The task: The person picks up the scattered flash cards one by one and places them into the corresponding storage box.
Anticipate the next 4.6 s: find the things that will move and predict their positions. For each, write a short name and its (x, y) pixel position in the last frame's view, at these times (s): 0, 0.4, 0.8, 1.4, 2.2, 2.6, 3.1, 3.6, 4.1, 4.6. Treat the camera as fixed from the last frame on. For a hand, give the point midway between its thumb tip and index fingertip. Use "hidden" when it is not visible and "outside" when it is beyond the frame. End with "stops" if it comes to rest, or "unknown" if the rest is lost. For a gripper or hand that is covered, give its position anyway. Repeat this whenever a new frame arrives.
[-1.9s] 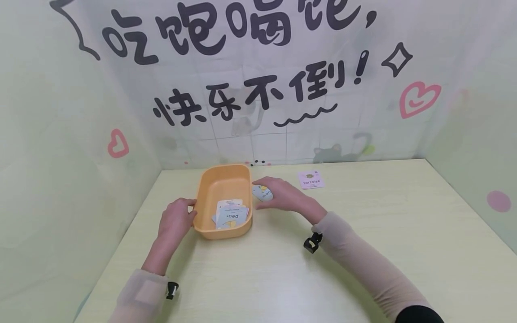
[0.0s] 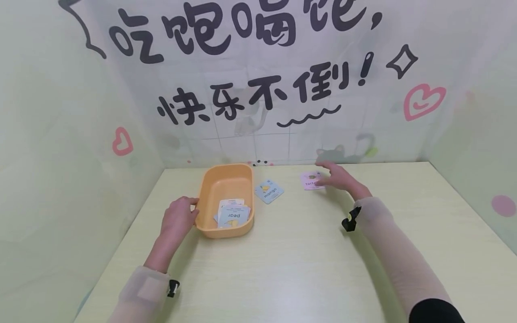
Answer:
pink tortoise flash card: (313, 181) (313, 181) (313, 182) (312, 186) (303, 181) (289, 180) (269, 183) (248, 188) (235, 195) (229, 200)
right hand: (308, 173) (309, 177) (310, 180) (308, 186) (300, 181) (286, 180) (265, 183) (244, 189) (232, 195) (225, 200)

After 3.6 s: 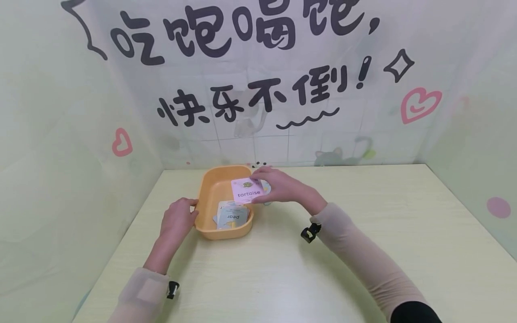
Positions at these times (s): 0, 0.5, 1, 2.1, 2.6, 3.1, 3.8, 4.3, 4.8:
pink tortoise flash card: (248, 189) (235, 196) (229, 201) (223, 218) stops
blue mango flash card: (267, 188) (267, 188) (267, 188) (267, 188) (267, 188) (267, 188) (268, 190) (269, 185) (269, 177)
right hand: (244, 191) (231, 196) (225, 200) (238, 193) (253, 186) (260, 188) (265, 198) (267, 191) (268, 180)

